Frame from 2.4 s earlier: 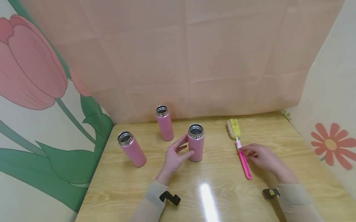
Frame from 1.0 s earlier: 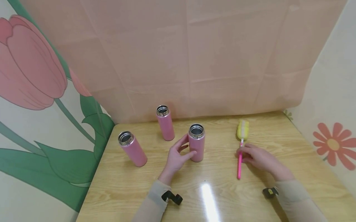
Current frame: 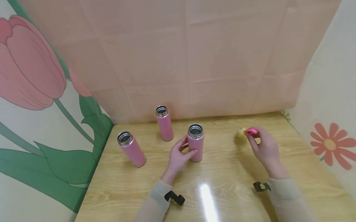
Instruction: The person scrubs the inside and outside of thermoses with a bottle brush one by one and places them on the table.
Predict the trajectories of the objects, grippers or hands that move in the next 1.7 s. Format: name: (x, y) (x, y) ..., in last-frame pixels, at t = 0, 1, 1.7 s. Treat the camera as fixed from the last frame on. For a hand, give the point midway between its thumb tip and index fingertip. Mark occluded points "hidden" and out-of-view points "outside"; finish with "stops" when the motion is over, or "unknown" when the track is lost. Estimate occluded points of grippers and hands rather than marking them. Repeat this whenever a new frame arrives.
pink and yellow bottle brush: (247, 131) (253, 113) (221, 102)
right hand: (254, 131) (277, 106) (239, 82)

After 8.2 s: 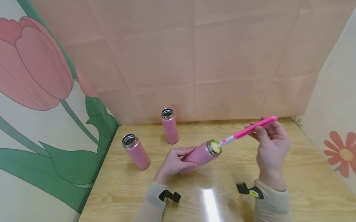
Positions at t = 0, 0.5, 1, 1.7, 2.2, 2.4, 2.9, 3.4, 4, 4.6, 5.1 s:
pink thermos: (200, 156) (200, 154) (200, 148) (200, 152) (201, 158) (201, 157) (200, 156) (199, 153) (200, 150) stops
pink and yellow bottle brush: (234, 137) (227, 141) (216, 141) (215, 142) (227, 144) (232, 144) (236, 142) (240, 140) (219, 143) (212, 146) (215, 141)
right hand: (266, 120) (255, 128) (238, 132) (238, 131) (255, 130) (261, 131) (269, 129) (272, 127) (246, 133) (234, 137) (238, 129)

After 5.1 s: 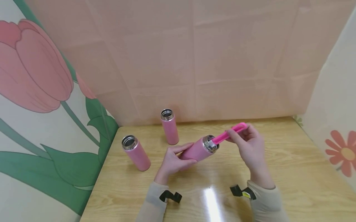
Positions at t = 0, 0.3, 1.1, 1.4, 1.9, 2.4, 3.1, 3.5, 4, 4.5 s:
pink thermos: (199, 150) (198, 151) (197, 155) (196, 155) (196, 154) (194, 154) (192, 154) stops
pink and yellow bottle brush: (214, 142) (221, 138) (234, 137) (237, 137) (239, 136) (243, 136) (249, 136) (266, 134) (262, 135) (255, 134)
left hand: (201, 151) (201, 151) (201, 155) (200, 155) (200, 155) (198, 155) (196, 155) (194, 155) (195, 153) (196, 152)
right hand: (237, 130) (247, 125) (266, 122) (270, 122) (273, 122) (279, 121) (287, 122) (311, 124) (308, 123) (299, 123)

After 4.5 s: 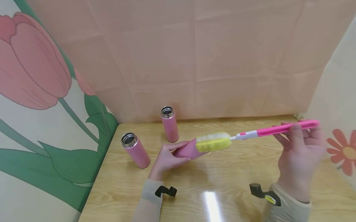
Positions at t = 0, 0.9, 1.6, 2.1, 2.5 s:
pink and yellow bottle brush: (257, 133) (255, 130) (254, 127) stops

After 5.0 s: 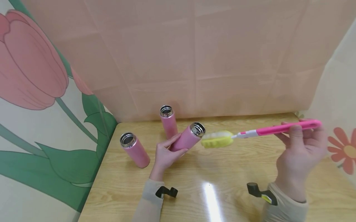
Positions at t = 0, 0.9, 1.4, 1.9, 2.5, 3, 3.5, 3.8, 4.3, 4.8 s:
pink and yellow bottle brush: hidden (252, 131) (255, 126) (256, 122) (249, 121) (246, 122) (243, 125) (239, 128) (233, 135) (231, 140)

